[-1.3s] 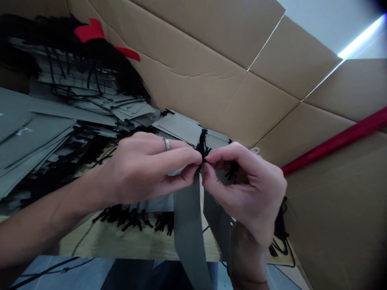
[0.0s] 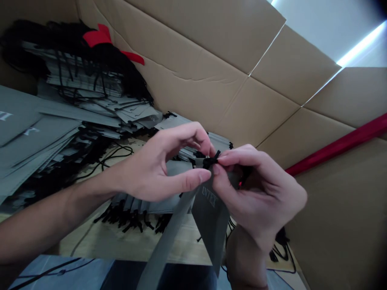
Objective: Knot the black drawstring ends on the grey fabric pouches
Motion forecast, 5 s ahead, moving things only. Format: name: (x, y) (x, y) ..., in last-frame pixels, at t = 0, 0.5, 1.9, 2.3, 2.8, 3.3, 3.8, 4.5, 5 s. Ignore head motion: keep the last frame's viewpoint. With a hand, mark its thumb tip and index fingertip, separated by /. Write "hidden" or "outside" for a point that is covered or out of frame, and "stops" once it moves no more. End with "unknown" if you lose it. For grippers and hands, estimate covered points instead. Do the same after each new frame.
grey INTEX drawstring pouch: (169, 230) (180, 203) (173, 215) (145, 228) (159, 210) (164, 203) (172, 209) (153, 228) (157, 224)
grey INTEX drawstring pouch: (212, 213) (228, 221) (227, 233) (222, 227) (221, 224) (223, 226) (219, 218) (223, 226) (218, 224)
left hand: (208, 176)/(211, 162) (206, 172)/(207, 177) (201, 171)/(190, 191) (205, 165)/(197, 178) (201, 164)/(196, 179) (199, 162)/(196, 174) (197, 165)/(189, 180) (198, 170)/(182, 191) (202, 162)/(183, 180)
right hand: (215, 167)/(219, 169) (207, 181)/(211, 165) (206, 180)/(214, 177) (211, 171)/(216, 165) (215, 164)/(218, 169) (208, 166)/(207, 174) (195, 176)/(202, 169) (201, 184)/(213, 176) (195, 175)/(203, 159)

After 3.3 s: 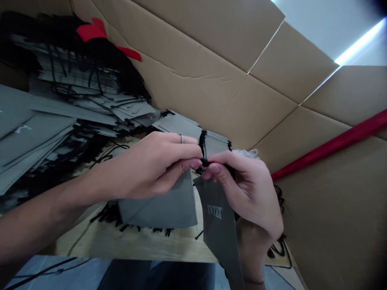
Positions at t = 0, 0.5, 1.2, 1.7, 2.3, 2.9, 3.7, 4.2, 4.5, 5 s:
grey INTEX drawstring pouch: (160, 201) (169, 208) (148, 227) (152, 222) (165, 209) (180, 206) (152, 206) (176, 185) (175, 189) (152, 217)
grey INTEX drawstring pouch: (220, 224) (216, 216) (219, 224) (214, 222) (218, 223) (231, 227) (195, 233) (196, 243) (199, 240) (193, 218)
left hand: (196, 160)/(193, 172) (194, 162)/(186, 178) (195, 168)/(178, 189) (199, 160)/(179, 178) (196, 167)/(183, 184) (199, 163)/(201, 169) (192, 111)/(162, 153) (179, 109)/(171, 125) (192, 112)/(176, 134) (208, 159)/(206, 160)
right hand: (205, 164)/(204, 172) (192, 174)/(199, 166) (198, 182)/(210, 174) (192, 173)/(200, 157) (209, 162)/(214, 187) (220, 154)/(223, 185) (175, 168)/(178, 175) (178, 163)/(182, 173) (181, 162)/(188, 175) (265, 169)/(217, 135)

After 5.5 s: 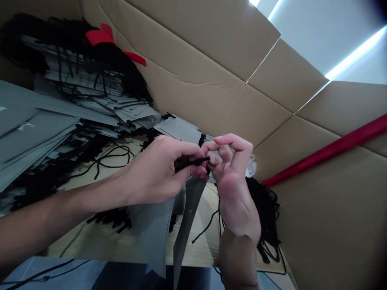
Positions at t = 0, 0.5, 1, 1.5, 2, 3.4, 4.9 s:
grey INTEX drawstring pouch: (151, 222) (149, 220) (132, 220) (130, 217) (132, 212) (128, 213) (118, 191)
grey INTEX drawstring pouch: (189, 219) (183, 225) (192, 206) (184, 193) (178, 198) (177, 205) (218, 220)
left hand: (203, 165)/(202, 173) (205, 156)/(198, 164) (194, 159)/(186, 165) (203, 159)/(194, 160) (202, 160)/(195, 161) (202, 160)/(201, 162) unknown
right hand: (213, 174)/(210, 143) (202, 166)/(205, 160) (212, 159)/(212, 162) (203, 175)/(213, 169) (200, 174)/(209, 151) (204, 171)/(215, 162) (198, 178)/(197, 172)

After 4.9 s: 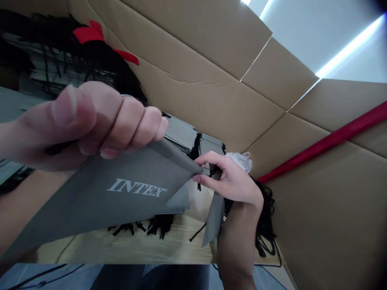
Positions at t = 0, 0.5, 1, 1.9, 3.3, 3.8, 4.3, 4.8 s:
grey INTEX drawstring pouch: (112, 193) (167, 185) (171, 187) (175, 183) (166, 197) (162, 201) (156, 201) (175, 194)
grey INTEX drawstring pouch: (214, 217) (200, 215) (202, 210) (203, 213) (214, 230) (199, 225) (207, 220) (200, 217)
right hand: (194, 177)/(193, 171) (192, 160)/(193, 164) (201, 157)/(201, 156) (206, 161)/(204, 159) (195, 176)/(195, 173) (199, 174)/(196, 174) (199, 170)/(200, 168) (201, 166)/(199, 164)

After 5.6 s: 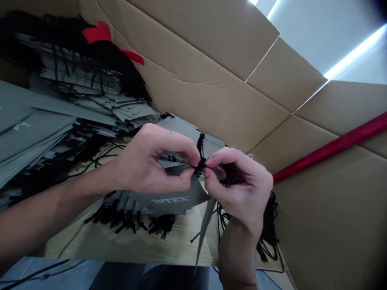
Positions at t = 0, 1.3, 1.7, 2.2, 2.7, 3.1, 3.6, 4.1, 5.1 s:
grey INTEX drawstring pouch: (169, 192) (172, 187) (168, 185) (160, 193) (166, 192) (172, 186) (164, 209) (150, 230) (176, 191)
grey INTEX drawstring pouch: (205, 226) (206, 222) (204, 223) (205, 216) (207, 224) (210, 236) (208, 229) (213, 235) (225, 231)
left hand: (195, 167)/(194, 170) (194, 161)/(197, 169) (186, 164)/(188, 178) (189, 167)/(188, 179) unknown
right hand: (207, 168)/(206, 170) (195, 172)/(201, 164) (193, 177)/(202, 174) (188, 175)/(196, 172) (194, 177)/(199, 177) (196, 183)/(203, 183) (200, 174)/(202, 174) (198, 179)/(208, 177) (207, 169)/(208, 190)

